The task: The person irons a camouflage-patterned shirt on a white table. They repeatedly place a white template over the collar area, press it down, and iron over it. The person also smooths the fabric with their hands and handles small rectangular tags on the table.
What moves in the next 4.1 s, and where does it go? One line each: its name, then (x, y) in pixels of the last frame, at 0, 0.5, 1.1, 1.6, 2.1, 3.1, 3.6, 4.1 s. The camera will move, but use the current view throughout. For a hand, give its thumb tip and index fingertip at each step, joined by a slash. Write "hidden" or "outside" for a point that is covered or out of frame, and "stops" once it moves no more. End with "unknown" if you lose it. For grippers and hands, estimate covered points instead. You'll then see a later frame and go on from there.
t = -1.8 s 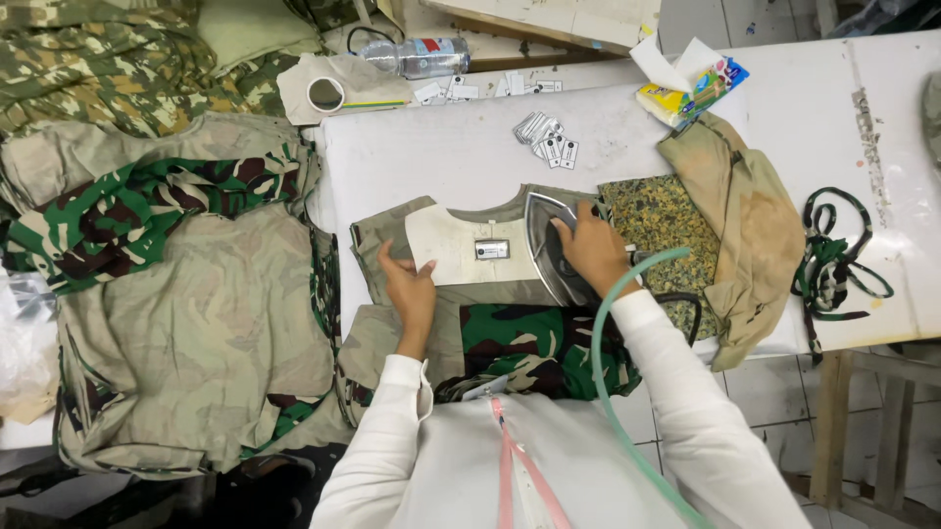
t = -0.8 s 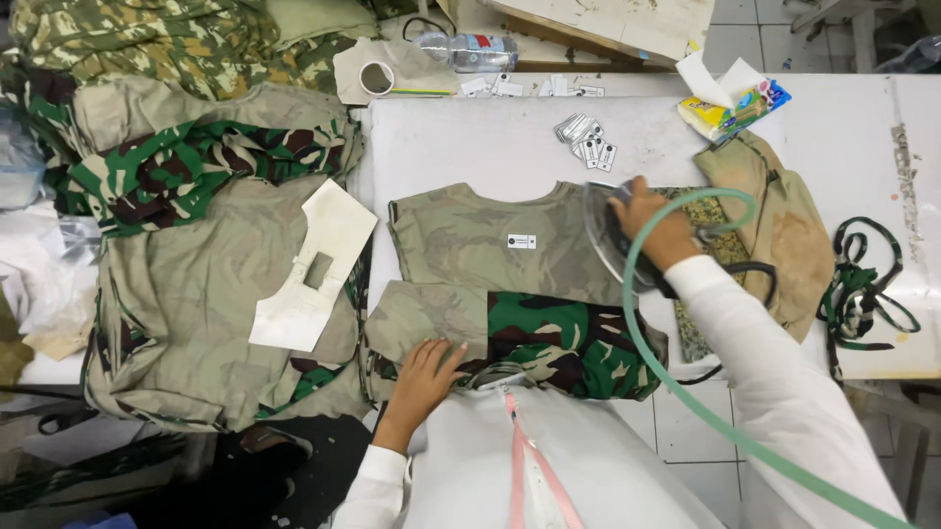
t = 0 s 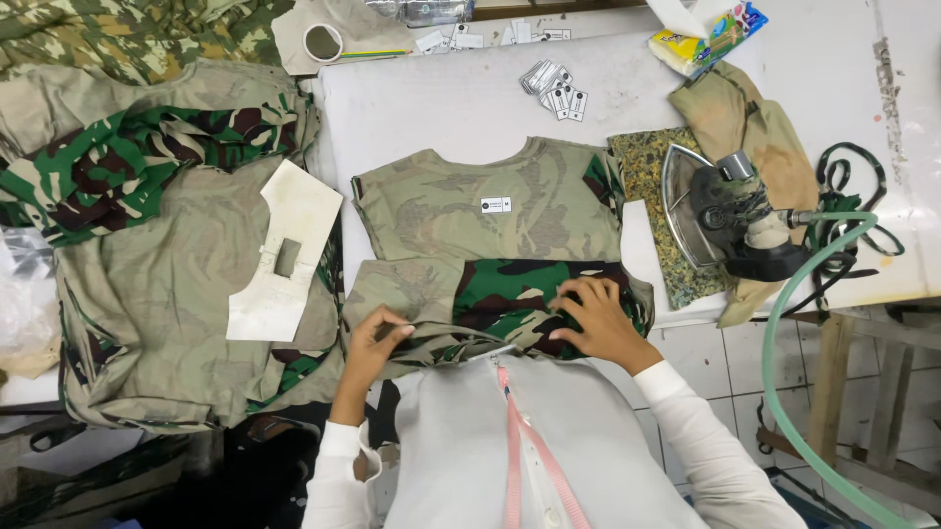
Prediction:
camouflage shirt: (493, 250) (487, 250) (500, 257) (504, 255) (499, 270) (492, 260) stops
left hand: (412, 324)/(408, 326) (343, 253)/(348, 258) (407, 187)/(421, 152) (467, 339)/(485, 336) (543, 338)/(552, 337) (417, 262)/(409, 245) (424, 255)/(411, 248) (418, 244)/(380, 230)
right hand: (546, 334)/(550, 311) (501, 336)/(487, 306) (501, 340)/(504, 351) (493, 351)/(462, 360) (490, 366)/(474, 370) (447, 243)/(429, 244) (427, 265)/(436, 202) (428, 235)/(434, 211)

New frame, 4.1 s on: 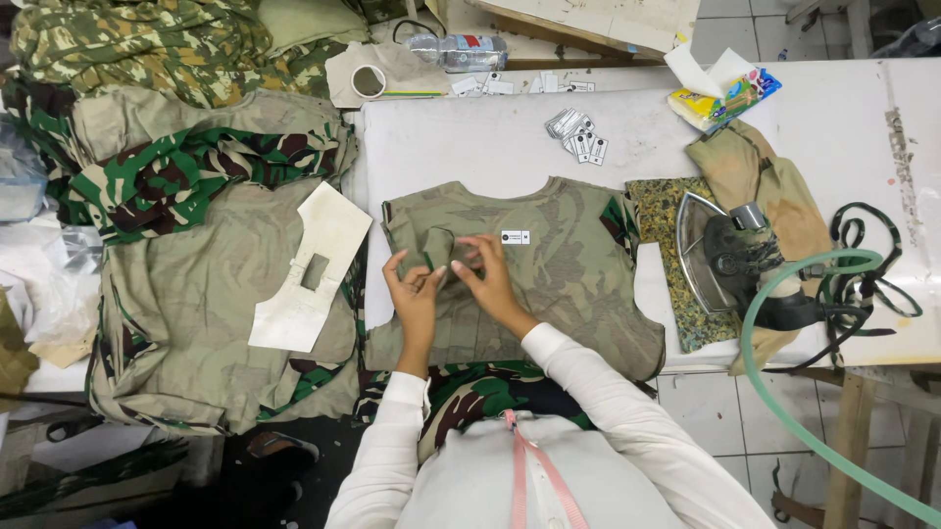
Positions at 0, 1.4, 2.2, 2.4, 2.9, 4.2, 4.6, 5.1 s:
camouflage shirt: (515, 287) (516, 290) (510, 310) (502, 319) (483, 331) (515, 296) (511, 274) (510, 271)
left hand: (441, 269)/(407, 253) (471, 337)/(478, 323) (468, 451)/(483, 433) (433, 476)/(453, 451) outside/(349, 522) (505, 358)/(523, 355) (382, 366)/(368, 312) (407, 321)/(383, 275)
right hand: (451, 261)/(458, 239) (459, 323)/(461, 319) (419, 364)/(404, 353) (383, 420)/(352, 395) (272, 456)/(266, 460) (602, 370)/(606, 356) (627, 285)/(616, 262) (625, 327)/(586, 327)

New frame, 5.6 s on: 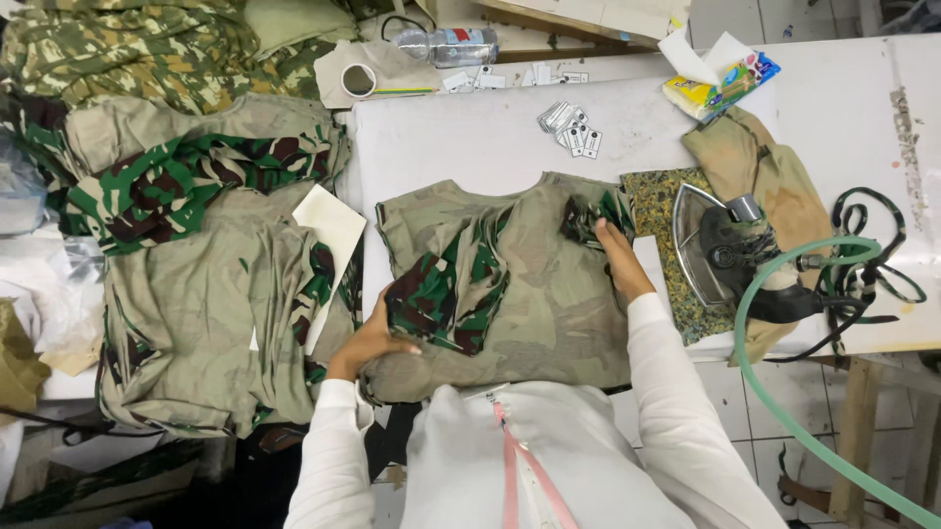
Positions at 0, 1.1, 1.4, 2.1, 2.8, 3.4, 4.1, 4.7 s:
camouflage shirt: (507, 287) (510, 282) (506, 270) (512, 256) (512, 256) hidden hidden hidden
camouflage shirt: hidden hidden hidden (509, 323) (512, 334) (507, 264) (507, 255) (509, 264)
left hand: (421, 354)/(398, 285) (407, 290)/(383, 272) (419, 223)/(401, 215) (413, 368)/(450, 358) (439, 382)/(442, 363) (415, 185)/(427, 181) (499, 256)/(516, 238) (490, 287)/(492, 277)
right hand: (595, 213)/(607, 221) (680, 275)/(670, 266) (599, 222)/(612, 198) (617, 358)/(595, 349) (588, 371)/(596, 381) (568, 191)/(577, 182) (524, 244)/(515, 220) (611, 218)/(608, 224)

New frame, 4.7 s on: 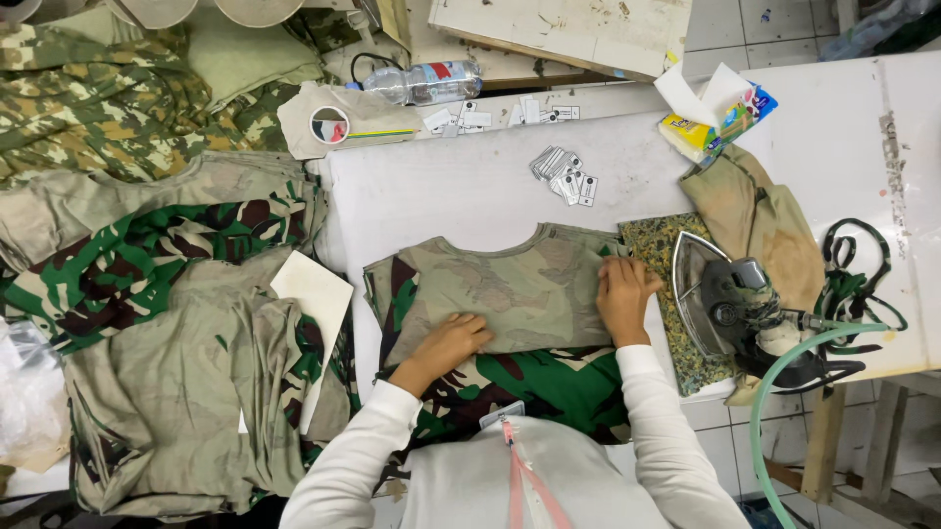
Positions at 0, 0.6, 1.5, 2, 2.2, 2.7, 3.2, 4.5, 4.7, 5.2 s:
white collar template with window: (316, 298) (316, 298) (316, 298) (316, 298) (316, 298) (316, 298) (307, 294) (489, 291) stops
left hand: (485, 352)/(486, 341) (497, 307)/(498, 280) (474, 342)/(491, 326) (474, 349)/(486, 339) (503, 312)/(517, 286) (498, 340)/(523, 347) (349, 325)/(343, 289) (462, 304)/(446, 269) (466, 303)/(445, 269) (468, 306)/(455, 262)
right hand: (605, 272)/(604, 281) (550, 276)/(545, 250) (567, 321)/(590, 311) (583, 324)/(594, 310) (530, 291)/(533, 265) (540, 283)/(529, 259) (497, 326)/(477, 303) (526, 288)/(535, 257) stops

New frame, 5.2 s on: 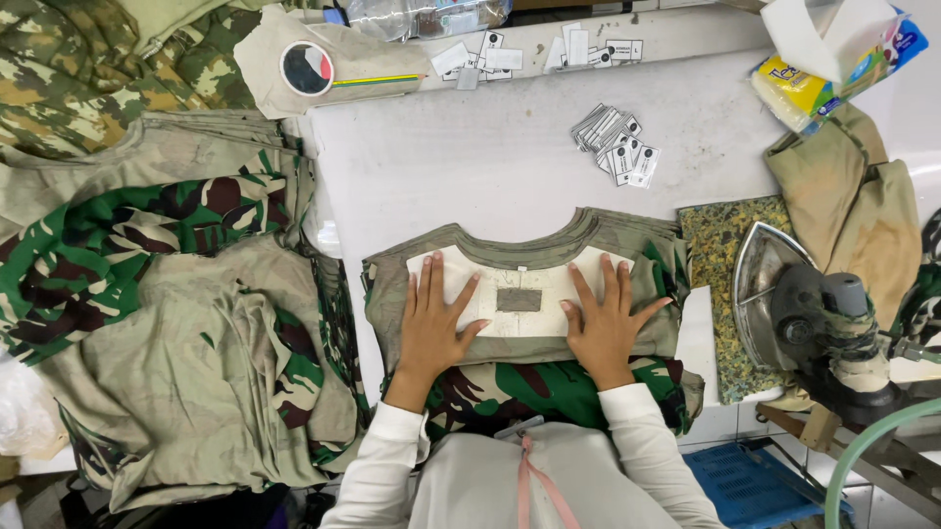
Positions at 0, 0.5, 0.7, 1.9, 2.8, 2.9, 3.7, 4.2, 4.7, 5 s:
small white rectangular tag: hidden hidden hidden hidden hidden hidden (649, 187) (639, 175) (518, 326) (518, 323)
left hand: (490, 324)/(474, 272) (487, 329)/(481, 276) (487, 330)/(480, 279) (484, 333)/(480, 279) (485, 336)/(480, 282) (485, 337)/(481, 283) (480, 340)/(491, 291) (478, 336)/(491, 287) (479, 331)/(491, 289) (480, 342)/(501, 308)
right hand: (564, 298)/(571, 267) (568, 296)/(569, 269) (561, 300)/(569, 268) (558, 304)/(568, 274) (560, 312)/(572, 280) (560, 313)/(571, 281) (560, 319)/(572, 287) (625, 173)/(651, 174) (530, 320)/(528, 314) (523, 317)/(540, 278)

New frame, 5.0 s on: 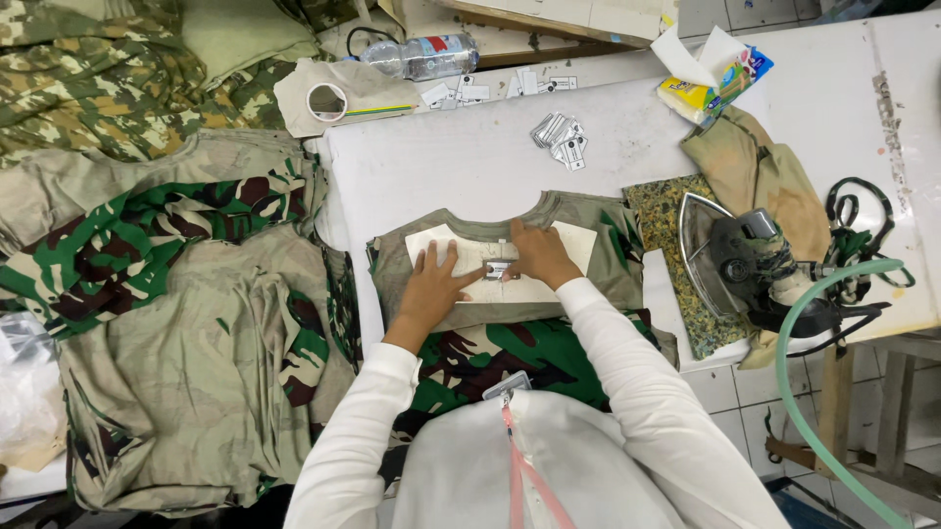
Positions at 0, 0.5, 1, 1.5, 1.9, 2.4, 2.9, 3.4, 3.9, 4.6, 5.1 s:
steam iron with green hose: (737, 259) (737, 259) (737, 260) (546, 265) (545, 265) (542, 261) (560, 269) (547, 270) (578, 269) (507, 267) (660, 258)
white collar template with window: (500, 267) (503, 268) (504, 270) (482, 270) (483, 270) (478, 266) (328, 280) (319, 282) stops
left hand: (469, 299)/(486, 267) (471, 298)/(489, 267) (468, 297)/(487, 265) (469, 298)/(486, 267) (469, 298)/(483, 262) (442, 283)/(400, 260) (308, 346)/(239, 368) (476, 275)/(469, 266) (488, 277)/(480, 273) (411, 297)/(391, 278) (421, 315)/(413, 287)
right hand: (506, 279)/(517, 243) (510, 279)/(518, 247) (747, 257)/(775, 239) (560, 271)/(539, 229) (529, 263)/(541, 237) (521, 240)/(546, 231) (567, 284)/(576, 250) (557, 269)/(555, 246) (594, 273)/(602, 244) (507, 259)/(496, 240) (670, 258)/(659, 228)

